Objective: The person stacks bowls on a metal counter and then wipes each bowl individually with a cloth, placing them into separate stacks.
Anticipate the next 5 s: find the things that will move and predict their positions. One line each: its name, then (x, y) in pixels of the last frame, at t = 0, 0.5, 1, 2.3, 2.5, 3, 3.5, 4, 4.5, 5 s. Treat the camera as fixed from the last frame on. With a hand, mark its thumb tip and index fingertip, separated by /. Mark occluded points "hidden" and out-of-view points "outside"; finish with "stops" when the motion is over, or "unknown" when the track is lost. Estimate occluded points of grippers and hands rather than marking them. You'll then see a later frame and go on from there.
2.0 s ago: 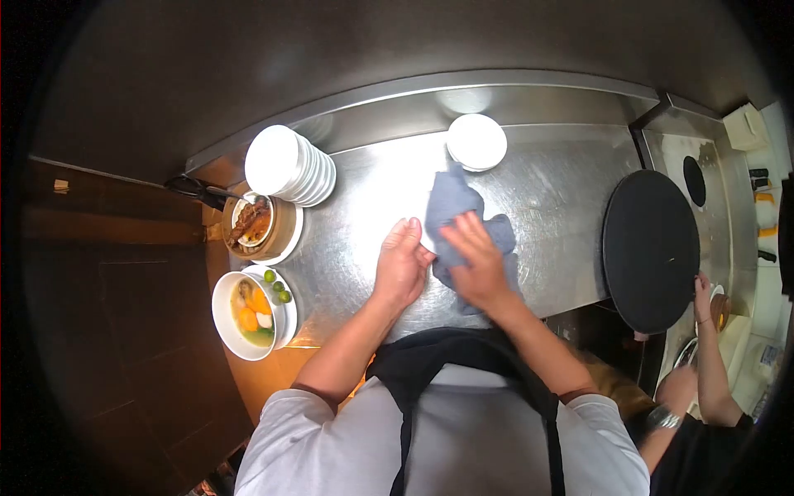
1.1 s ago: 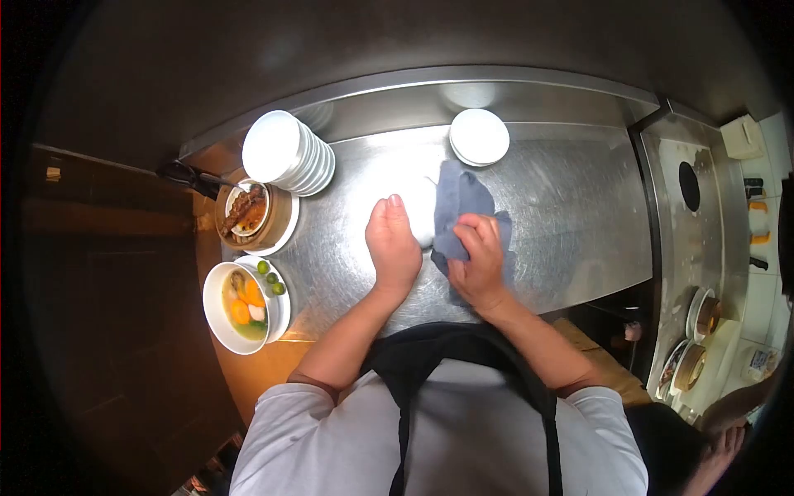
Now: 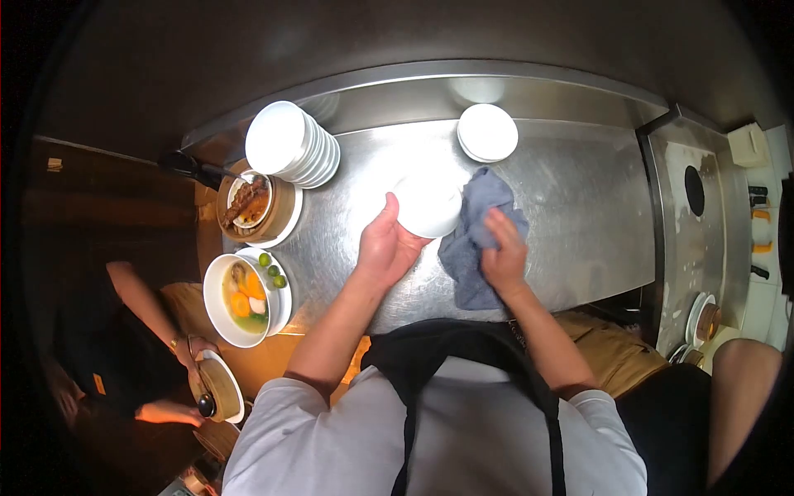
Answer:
blue-gray cloth: (479, 236) (480, 235) (478, 233) (514, 246) (544, 218) (563, 209) (547, 248) (562, 214) (555, 214) (550, 218)
small white bowl: (427, 206) (465, 226) (447, 224) (441, 226) (428, 231) (493, 223) (491, 216) (244, 135) (280, 136) (279, 135)
left hand: (391, 192)/(424, 182) (471, 261)/(473, 250) (426, 198)/(452, 185) (419, 187)/(460, 191) (389, 197)/(444, 188) (475, 201)/(507, 187) (517, 220)/(499, 191) (224, 160)/(237, 141) (287, 127)/(234, 144) (499, 157)/(492, 158)
right hand: (484, 248)/(481, 221) (481, 206)/(470, 177) (491, 232)/(498, 223) (552, 226)/(528, 220) (632, 189)/(612, 170) (587, 200)/(572, 181) (570, 230)/(541, 229) (616, 166)/(596, 162) (614, 174)/(587, 165) (603, 176)/(580, 170)

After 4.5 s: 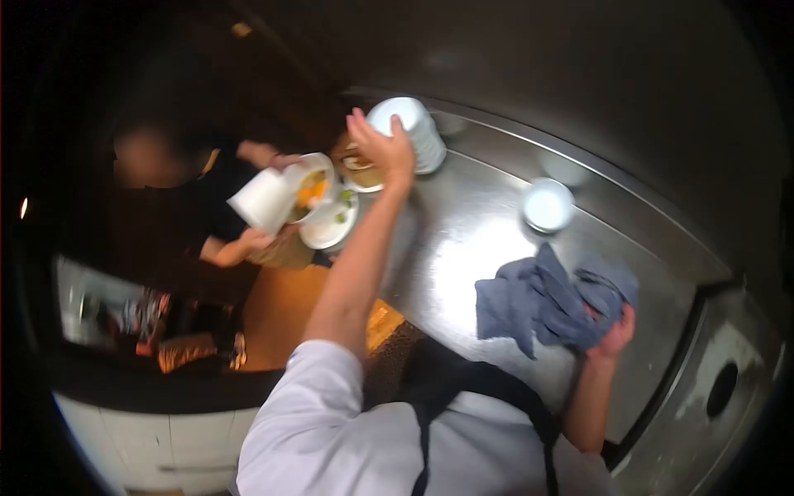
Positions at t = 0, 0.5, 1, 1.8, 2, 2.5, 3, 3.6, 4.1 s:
blue-gray cloth: (553, 301) (548, 302) (546, 304) (537, 303) (549, 303) (526, 326) (521, 304) (560, 309) (551, 302)
small white bowl: (548, 203) (548, 203) (539, 213) (540, 208) (552, 212) (546, 293) (572, 293) (509, 284) (522, 278)
left hand: (396, 119)/(358, 110) (541, 230)/(537, 228) (529, 245)/(529, 242) (540, 232)/(540, 226) (553, 225)/(545, 225) (527, 268)/(534, 278) (395, 280)/(371, 267) (488, 256)/(520, 260) (525, 264)/(538, 254)
right hand: (628, 301)/(608, 278) (619, 299)/(602, 281) (610, 290)/(596, 274) (606, 297)/(590, 278) (614, 302)/(603, 278) (585, 283)/(564, 272) (609, 289)/(590, 290) (624, 311)/(600, 300) (496, 334)/(514, 288)

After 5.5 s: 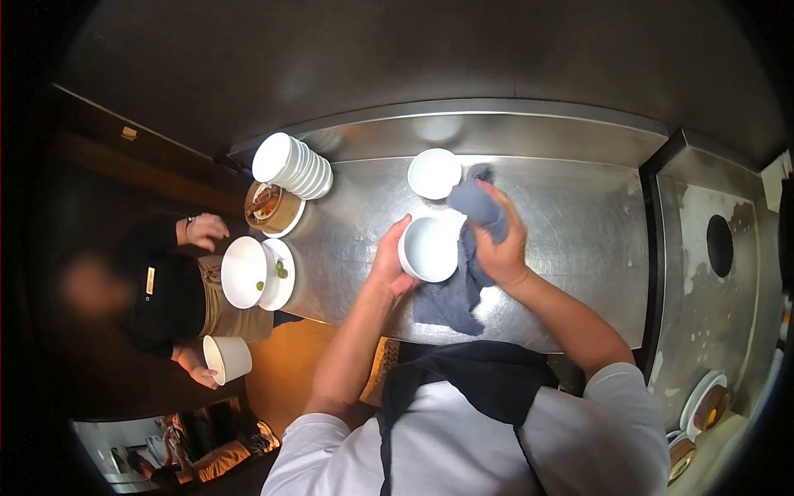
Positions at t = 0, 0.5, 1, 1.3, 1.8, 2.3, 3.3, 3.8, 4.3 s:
blue-gray cloth: (466, 254) (440, 279) (436, 280) (439, 277) (495, 270) (498, 256) (445, 244) (435, 238) (435, 223)
small white bowl: (429, 249) (420, 239) (414, 249) (417, 249) (454, 242) (461, 234) (323, 146) (263, 150) (260, 152)
left hand: (406, 216)/(437, 219) (411, 228)/(419, 210) (403, 219)/(424, 219) (402, 217)/(424, 217) (413, 237)/(439, 231) (475, 269)/(478, 260) (334, 171)/(339, 170) (276, 149)/(271, 147) (388, 192)/(389, 178)
right hand: (460, 233)/(464, 197) (444, 252)/(423, 238) (419, 282)/(421, 248) (431, 289)/(428, 252) (508, 197)/(499, 216) (498, 199)/(476, 191) (457, 177)/(433, 192) (457, 170)/(433, 180) (470, 158)/(446, 160)

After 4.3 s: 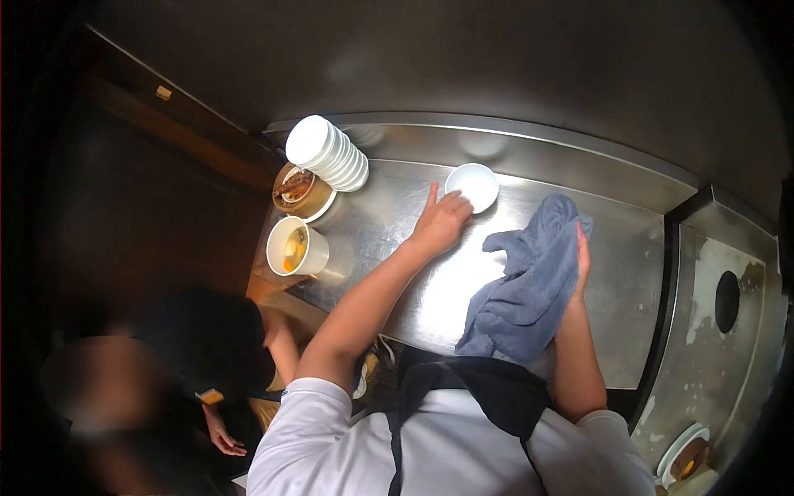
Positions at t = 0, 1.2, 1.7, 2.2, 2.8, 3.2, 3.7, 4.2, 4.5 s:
blue-gray cloth: (531, 280) (483, 288) (471, 301) (469, 296) (438, 286) (467, 298) (492, 302) (513, 302) (546, 291)
small white bowl: (471, 188) (477, 232) (497, 215) (520, 198) (500, 177) (519, 184) (533, 191) (509, 203) (479, 223)
left hand: (469, 221)/(472, 206) (467, 222)/(487, 218) (470, 234)/(469, 220) (445, 229)/(448, 211) (431, 211)/(419, 193) (463, 210)/(468, 211) (496, 198)/(518, 213) (521, 217)/(528, 205) (492, 207)/(524, 220)
right hand: (580, 223)/(553, 216) (476, 293)/(473, 266) (471, 268)/(478, 244) (463, 284)/(462, 257) (422, 253)/(436, 227) (460, 257)/(469, 233) (493, 270)/(497, 249) (510, 279)/(514, 255) (570, 266)/(580, 241)

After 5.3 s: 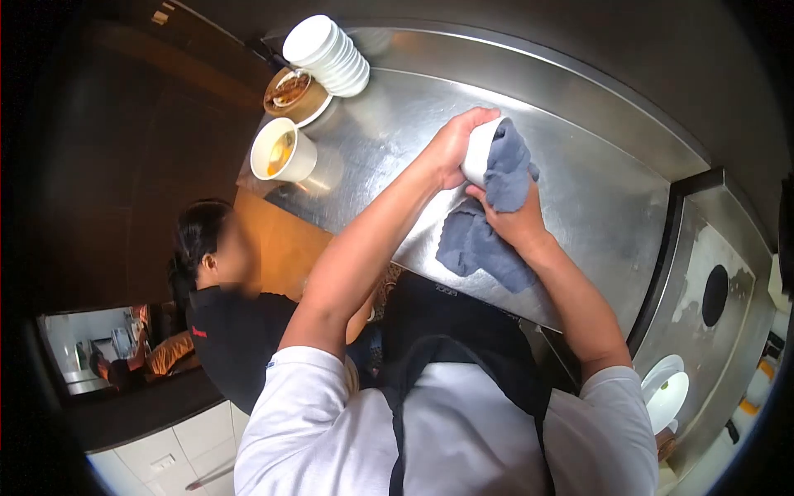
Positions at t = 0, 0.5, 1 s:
blue-gray cloth: (490, 217) (502, 250) (513, 240)
small white bowl: (485, 153) (492, 200) hidden
left hand: (493, 113)/(508, 131) (466, 148)/(501, 139) (499, 226)/(516, 228)
right hand: (470, 192)/(488, 161) (500, 221)/(512, 162) (487, 255)/(554, 229)

